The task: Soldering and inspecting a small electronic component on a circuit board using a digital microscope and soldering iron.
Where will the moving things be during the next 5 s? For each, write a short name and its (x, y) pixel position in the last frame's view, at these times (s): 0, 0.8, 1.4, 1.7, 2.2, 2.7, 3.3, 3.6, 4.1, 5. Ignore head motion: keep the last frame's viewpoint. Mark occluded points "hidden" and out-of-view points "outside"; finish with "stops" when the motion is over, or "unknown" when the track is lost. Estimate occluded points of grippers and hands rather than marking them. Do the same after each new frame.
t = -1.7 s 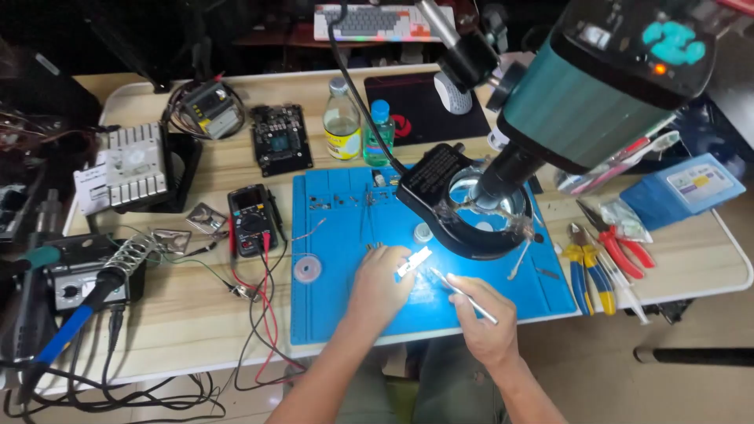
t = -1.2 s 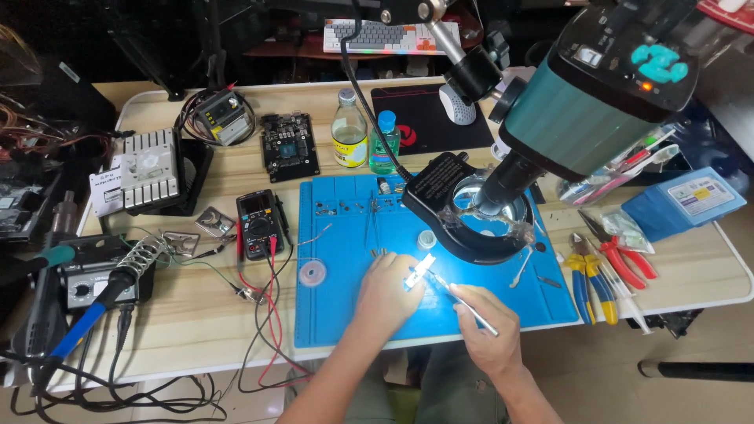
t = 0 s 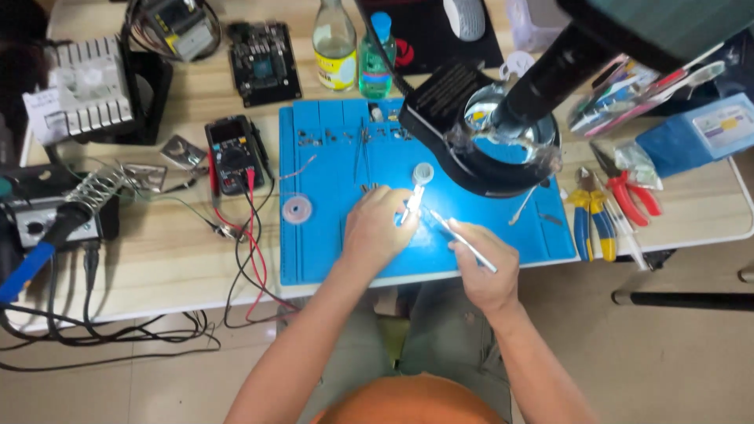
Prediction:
silver precision knife: (462, 240) (462, 231) (454, 232) (447, 229) (452, 225) stops

